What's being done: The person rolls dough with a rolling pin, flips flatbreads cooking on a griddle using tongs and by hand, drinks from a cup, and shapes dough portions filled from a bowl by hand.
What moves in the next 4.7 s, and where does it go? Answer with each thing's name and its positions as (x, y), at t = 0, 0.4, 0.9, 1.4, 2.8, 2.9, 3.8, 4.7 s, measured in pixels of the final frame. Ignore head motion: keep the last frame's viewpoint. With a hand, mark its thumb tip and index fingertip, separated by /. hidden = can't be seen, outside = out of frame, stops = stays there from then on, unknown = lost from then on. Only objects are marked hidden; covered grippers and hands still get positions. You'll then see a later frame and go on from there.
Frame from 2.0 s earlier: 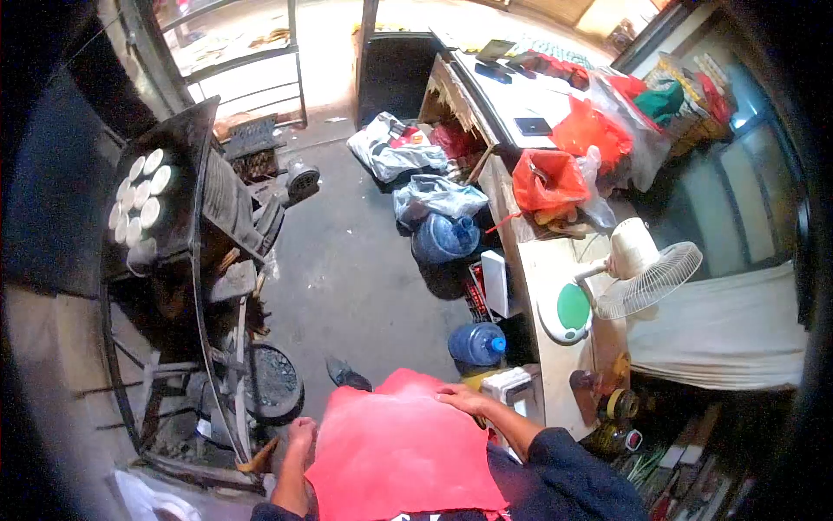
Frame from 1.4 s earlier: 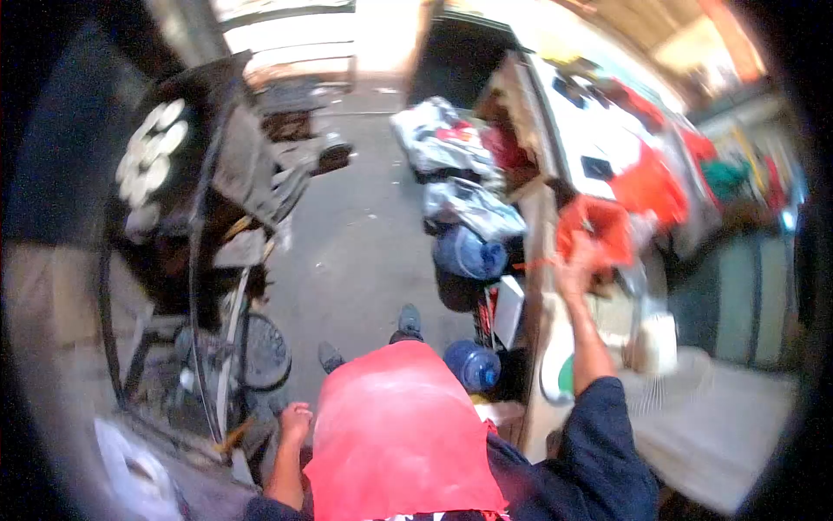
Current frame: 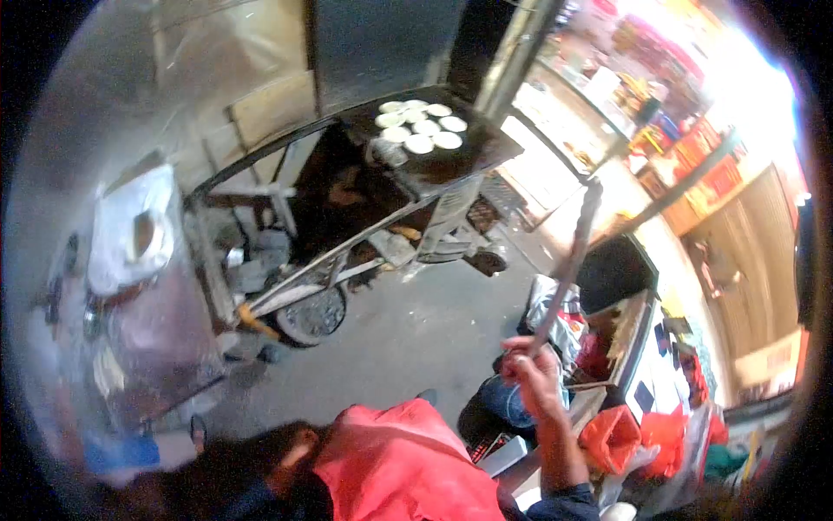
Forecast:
long metal tongs: (568, 271) (448, 341) (551, 253) (500, 175) (462, 126) (465, 132) (486, 170) (485, 183)
round white flatbread: (415, 104) (415, 104) (415, 104) (415, 104) (415, 104) (415, 104) (415, 104) (435, 102)
left hand: (317, 433)/(316, 434) (392, 369)/(392, 368) (452, 307)/(451, 304) (421, 186)/(423, 187) (421, 118)/(421, 107) (420, 112)/(420, 101) (391, 106)/(397, 102) (439, 106)/(445, 104)
right hand: (514, 358)/(505, 345) (463, 391)/(471, 388) (550, 288)/(547, 291) (513, 202)/(510, 205) (474, 138)/(475, 137) (478, 145)/(480, 147) (491, 180)/(489, 185) (490, 190)/(488, 195)

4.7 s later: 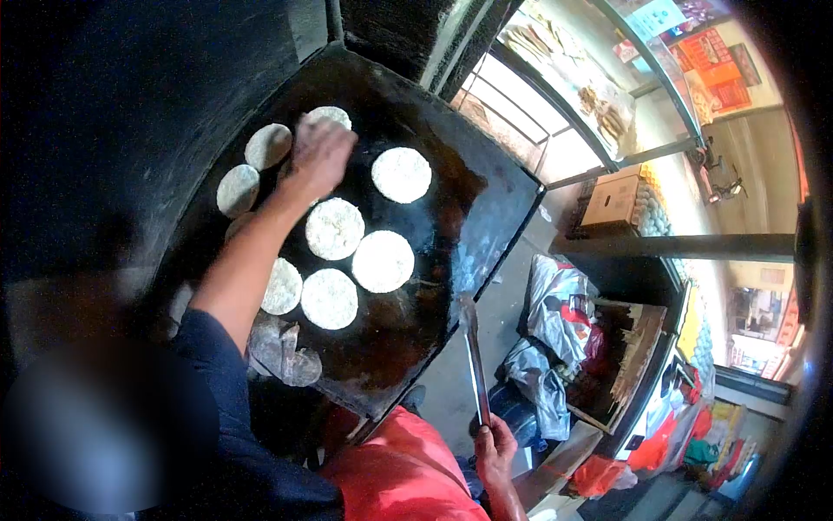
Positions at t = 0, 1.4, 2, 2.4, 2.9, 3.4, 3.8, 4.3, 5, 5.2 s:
long metal tongs: (475, 365) (451, 344) (471, 336) (463, 364) (480, 353) (485, 350) (486, 362) (479, 371) (468, 381) (471, 395)
round white flatbread: (401, 175) (401, 175) (401, 175) (401, 175) (401, 175) (401, 175) (401, 175) (391, 131) stops
round white flatbread: (329, 298) (329, 298) (329, 298) (330, 307) (341, 321) stops
round white flatbread: (241, 229) (241, 229) (241, 229) (241, 229) (240, 249) (236, 259) stops
round white flatbread: hidden (308, 180) (397, 291) stops
left hand: (338, 149)/(352, 135) (320, 206)/(320, 178) (408, 327)/(416, 303) (341, 346)/(340, 329) (243, 283)/(245, 264) (220, 216)/(221, 202) (274, 152)/(282, 132) (411, 165)/(408, 120) (399, 460)/(398, 456) (386, 475)/(389, 466)
right hand: (484, 428)/(482, 418) (471, 416)/(474, 400) (499, 404)/(500, 390) (498, 426)/(496, 414) (500, 420)/(497, 410) (494, 421)/(495, 409) (492, 432)/(492, 420) (486, 439)/(487, 427) (492, 445)/(494, 436) (493, 456)/(494, 450)

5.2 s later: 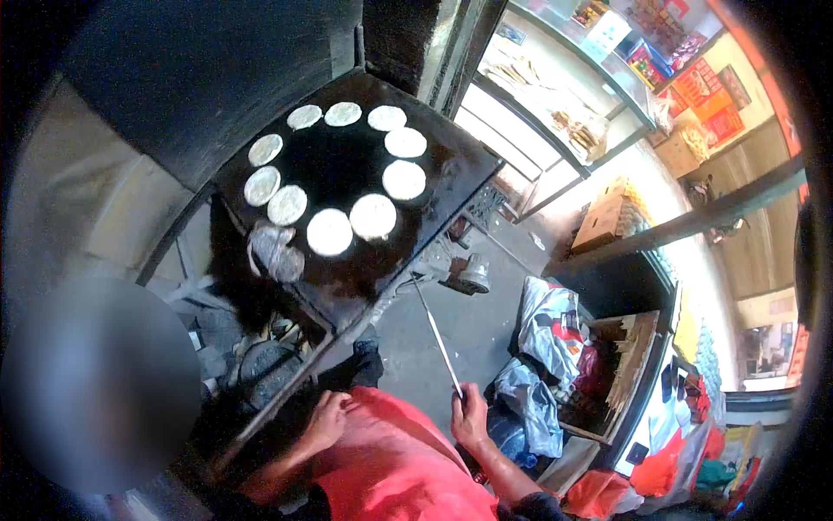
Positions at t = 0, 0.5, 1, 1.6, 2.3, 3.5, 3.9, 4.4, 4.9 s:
long metal tongs: (439, 339) (408, 452) (270, 508) (178, 484) (129, 460) stops
metal bowl of yellowish oily filling: hidden hidden (67, 433) (67, 433) (67, 433) (67, 433) (66, 429) (138, 498) (150, 497)
left hand: (340, 411)/(345, 399) (306, 503)/(301, 498) outside outside outside (105, 473)/(103, 472) (74, 438)/(76, 435) (138, 508)/(135, 500) (149, 501)/(153, 504)
right hand: (456, 397)/(458, 390) (440, 479)/(439, 474) outside outside/(187, 513) outside (163, 496)/(162, 491) (152, 491)/(151, 487) (142, 499)/(150, 494) (155, 509)/(162, 494)

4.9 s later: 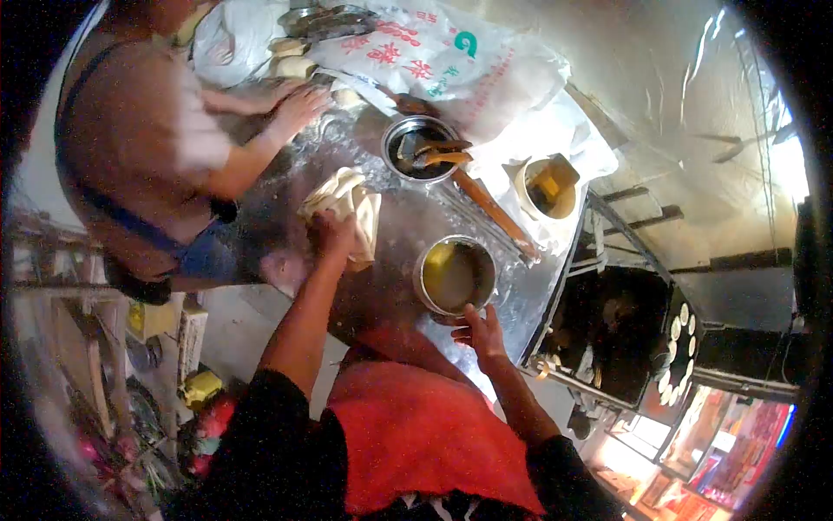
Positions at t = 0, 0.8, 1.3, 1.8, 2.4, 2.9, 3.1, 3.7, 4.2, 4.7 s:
metal bowl of yellowish oily filling: (456, 276) (472, 286) (449, 223) (443, 226) (407, 218) stops
pale dough portion: (364, 228) (364, 222) (405, 307) (453, 323) (478, 281) (465, 316) (474, 360) (465, 382) (479, 319) (425, 288)
pale dough portion: hidden hidden hidden hidden hidden hidden (494, 312) (506, 269) (504, 256) (504, 256)
left hand: (348, 214)/(332, 213) (361, 228)/(351, 218) (396, 304)/(397, 296) (418, 236)/(396, 210) (398, 323)/(398, 339) (473, 314)/(483, 309) (489, 344)/(500, 337) (476, 386)/(482, 377) (481, 335)/(486, 317) (462, 356)/(463, 355)
right hand: (469, 307)/(476, 301) (488, 317)/(491, 310) (446, 327)/(457, 300) (458, 352)/(472, 333) (499, 314)/(506, 303) (481, 340)/(483, 333) (495, 350)/(484, 333) (503, 308)/(524, 297) (510, 314)/(495, 316) (471, 298)/(478, 298)

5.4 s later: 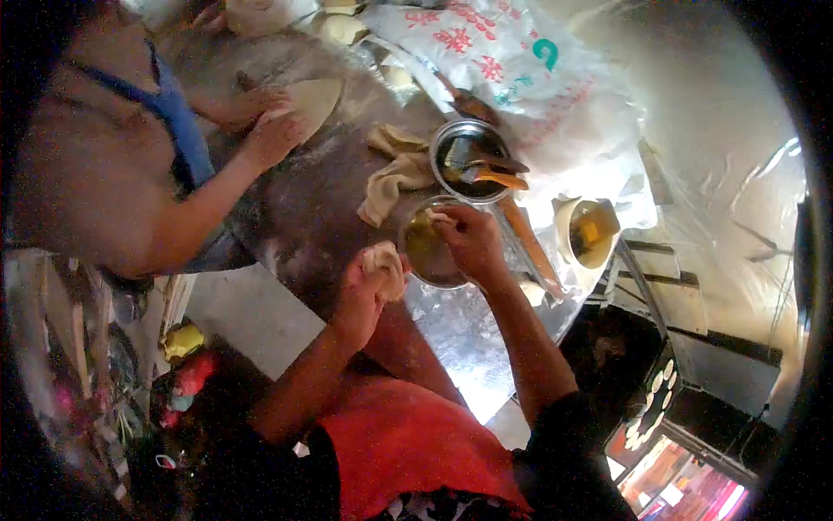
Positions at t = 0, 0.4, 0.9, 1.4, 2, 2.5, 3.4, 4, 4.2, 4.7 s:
pale dough portion: (383, 268) (499, 328) (520, 394) (522, 448) (531, 435) (548, 428) (587, 418) (593, 421) (582, 426) (512, 414)
left hand: (390, 267)/(394, 246) (491, 332)/(509, 308) (521, 405)/(539, 379) (522, 449)/(554, 386) (527, 446)/(571, 388) (543, 434)/(599, 398) (575, 423)/(586, 385) (575, 427)/(593, 388) (574, 428)/(592, 387) (526, 410)/(534, 379)
right hand: (437, 226)/(436, 218) (484, 337)/(507, 299) (501, 391)/(508, 369) (492, 450)/(524, 418) (505, 431)/(536, 406) (524, 417)/(556, 390) (599, 403)/(575, 393) (604, 406)/(575, 412) (603, 407)/(572, 413) (520, 430)/(536, 414)

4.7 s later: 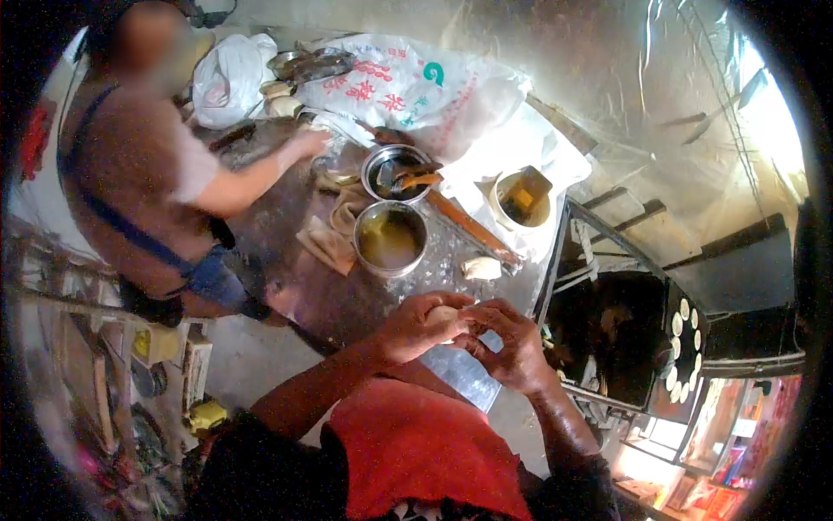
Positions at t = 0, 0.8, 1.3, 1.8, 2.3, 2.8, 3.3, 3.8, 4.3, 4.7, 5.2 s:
pale dough portion: (444, 320) (419, 308) (414, 309) (409, 311) (400, 311) (391, 312) (382, 312) stops
pale dough portion: (482, 268) (482, 268) (474, 266) (473, 307) (473, 307) (468, 305) (440, 320) (435, 359) (381, 297) (376, 315) (373, 282)
small dough scrap: hidden (459, 330) (459, 330) (459, 330) (459, 330) (459, 330) (459, 330) (459, 330) (463, 330) (446, 326) (377, 232)
left hand: (464, 321)/(471, 300) (411, 329)/(421, 302) (441, 313)/(451, 285) (411, 319)/(409, 293) (412, 313)/(418, 288) (403, 331)/(405, 294) (444, 312)/(449, 303) (449, 357)/(464, 351) (393, 290)/(398, 278) (373, 306)/(378, 292) (373, 273)/(379, 267)
right hand: (464, 340)/(469, 316) (480, 335)/(476, 324) (484, 267)/(478, 252) (497, 325)/(503, 317) (473, 352)/(477, 348) (476, 306)/(483, 291) (467, 318)/(465, 311) (469, 349)/(475, 336) (470, 337)/(468, 328) (450, 329)/(444, 322) (378, 234)/(377, 226)

